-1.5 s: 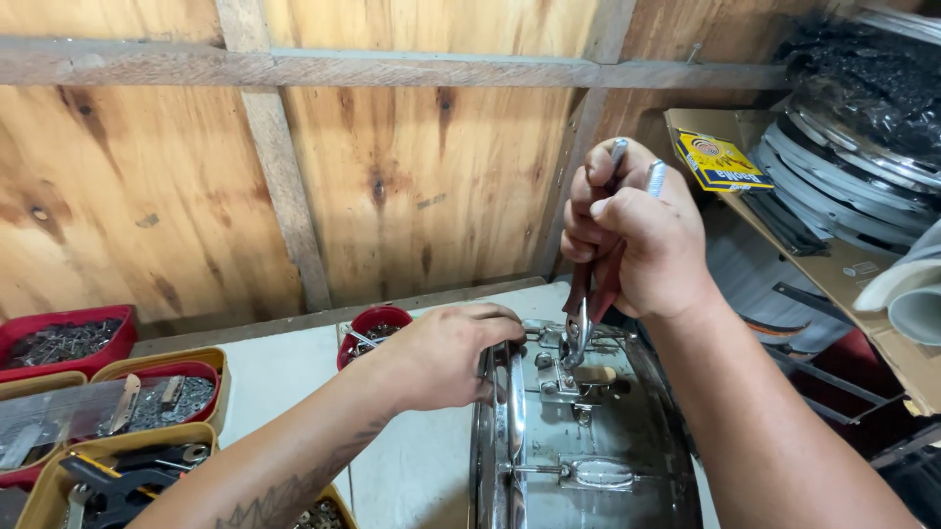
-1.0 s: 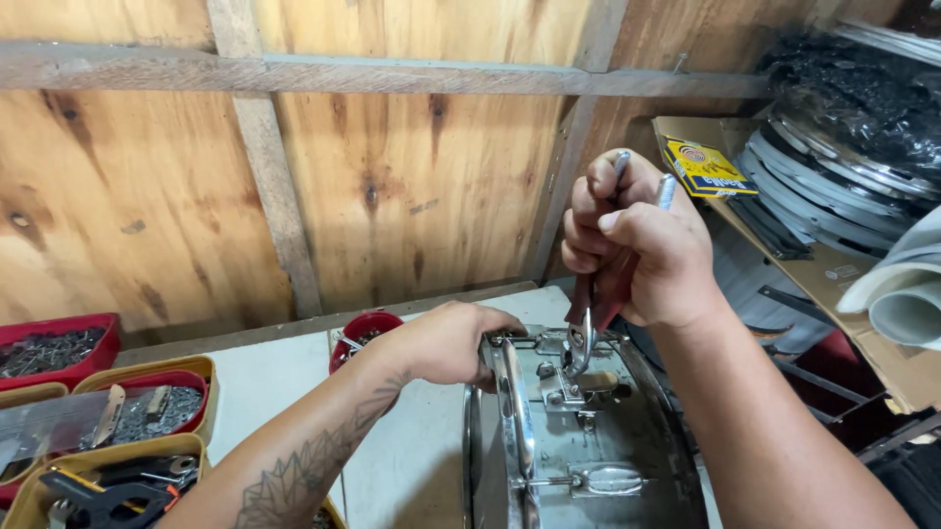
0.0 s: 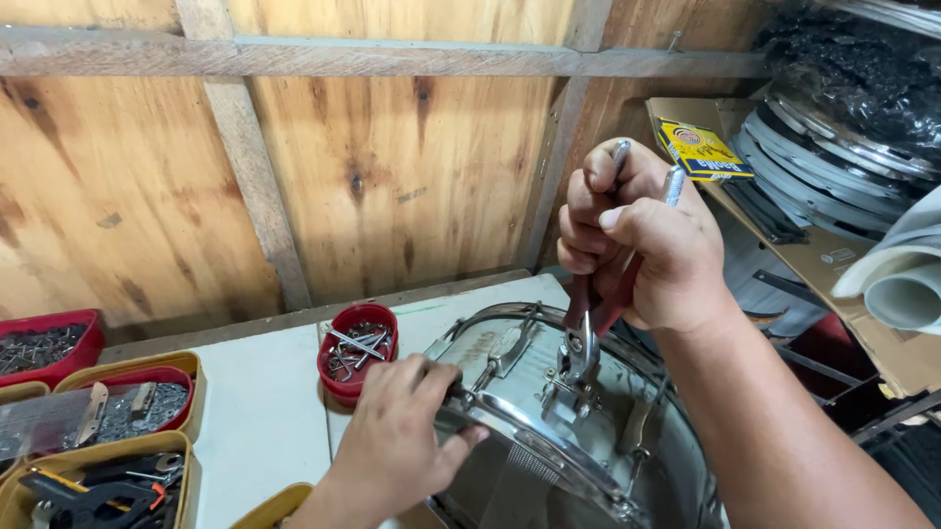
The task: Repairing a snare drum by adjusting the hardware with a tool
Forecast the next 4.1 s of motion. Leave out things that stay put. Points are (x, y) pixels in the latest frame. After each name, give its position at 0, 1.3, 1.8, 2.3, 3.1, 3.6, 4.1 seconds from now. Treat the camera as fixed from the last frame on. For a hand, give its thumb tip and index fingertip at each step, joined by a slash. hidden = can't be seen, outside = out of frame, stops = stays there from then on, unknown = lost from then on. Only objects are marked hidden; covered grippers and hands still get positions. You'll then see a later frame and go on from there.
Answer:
red-handled pliers: (603, 294) (701, 283) (691, 281) (692, 281) (688, 287) (688, 280) (678, 275)
left hand: (485, 435)/(454, 377) (517, 499)/(503, 465) (516, 498)/(503, 464) (513, 497)/(502, 464) (447, 409)/(415, 360) (481, 506)/(450, 483) unknown
right hand: (610, 228)/(608, 192) (770, 259)/(734, 130) (758, 262)/(708, 129) (765, 258)/(700, 121) (736, 253)/(724, 203) (728, 240)/(724, 194) (723, 232)/(712, 187)

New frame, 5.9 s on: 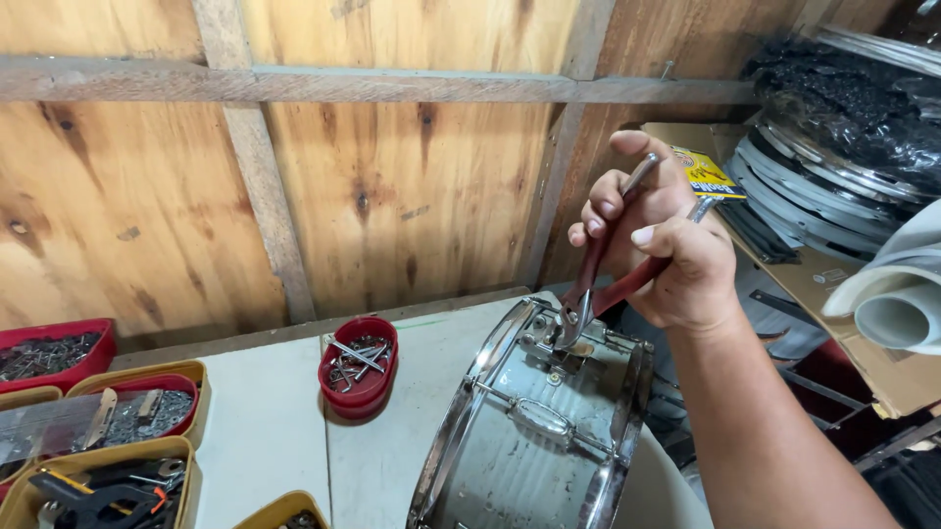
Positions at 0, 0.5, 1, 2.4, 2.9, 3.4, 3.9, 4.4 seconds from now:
red-handled pliers: (610, 269) (615, 267) (623, 273) (608, 279) (603, 290) stops
right hand: (647, 248)/(620, 148) (655, 243)/(613, 142) (672, 244)/(628, 136) (638, 235)/(610, 206) (619, 242)/(618, 212) (633, 247)/(628, 206) (664, 255)/(574, 181) (639, 255)/(602, 226)

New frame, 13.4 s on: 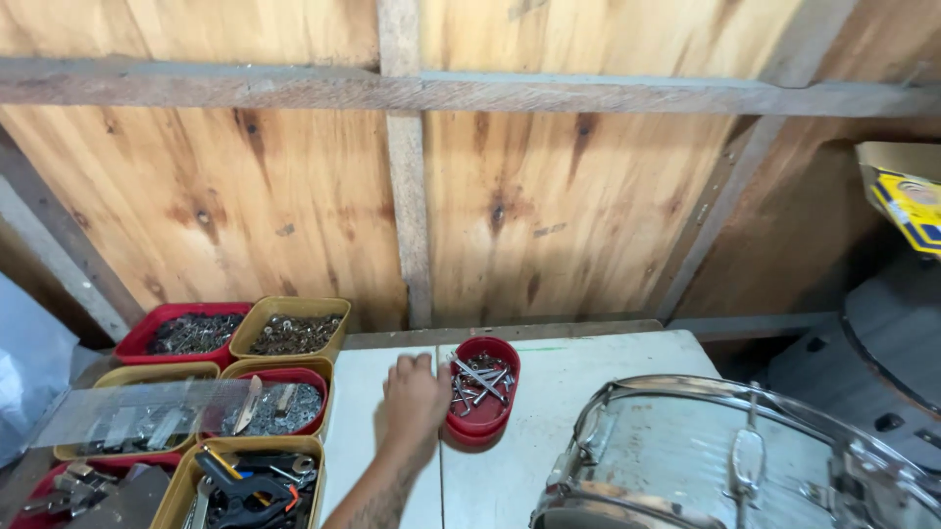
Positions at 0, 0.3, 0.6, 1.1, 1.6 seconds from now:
silver snare drum: hidden (736, 487) outside outside outside
small red oval tub of metal parts: (479, 389) (466, 408) (415, 446) (400, 479) (400, 479)
left hand: (444, 362)/(430, 359) (440, 419)/(427, 415) (373, 470)/(363, 466) (403, 496)/(363, 464) outside/(559, 511)

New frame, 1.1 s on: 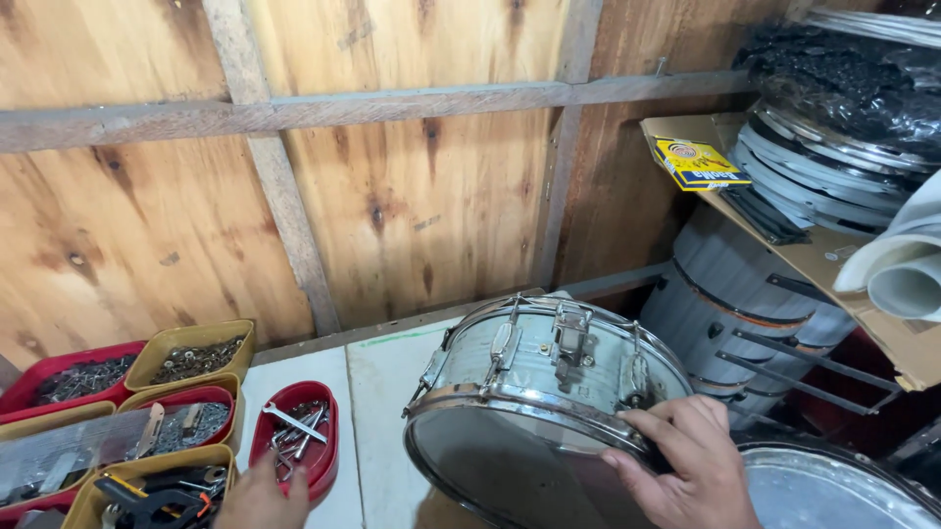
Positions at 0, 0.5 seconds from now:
left hand: (308, 464)/(271, 450) (437, 464)/(421, 425)
right hand: (606, 455)/(623, 416) (582, 467)/(609, 432)

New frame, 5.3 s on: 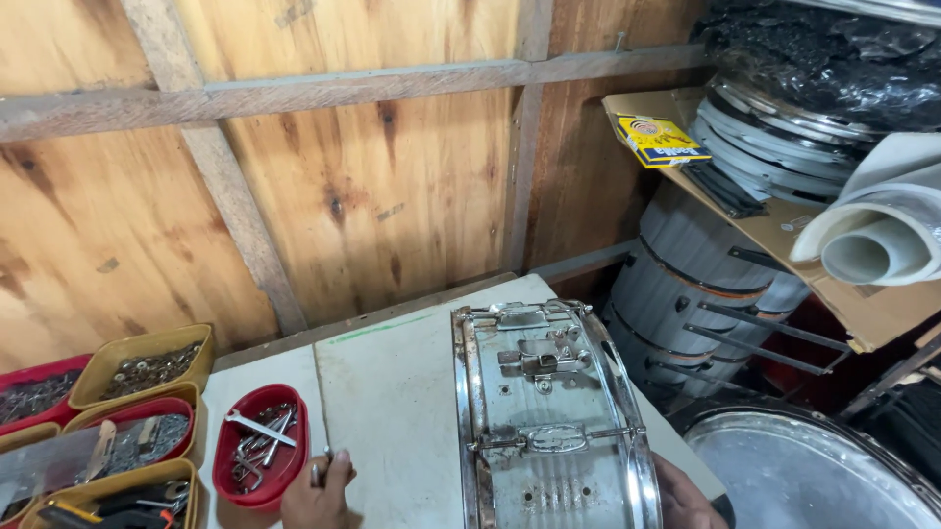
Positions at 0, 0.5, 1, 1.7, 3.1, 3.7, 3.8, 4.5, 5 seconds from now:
red-handled pliers: (321, 470) (385, 271) (474, 248) (476, 254) (520, 282) (491, 263) (487, 263) (482, 266) (498, 255)
left hand: (341, 451)/(349, 469) (409, 242)/(399, 189) (487, 218)/(471, 176) (496, 208)/(497, 222) (540, 298)/(521, 254) (514, 221)/(495, 204) (507, 221)/(492, 210) (501, 223)/(486, 206) (530, 262)/(510, 222)
right hand: (663, 497)/(649, 453) (599, 513)/(613, 443) (596, 501)/(607, 447) (612, 483)/(630, 429) (626, 449)/(649, 403) (626, 456)/(647, 411) stops

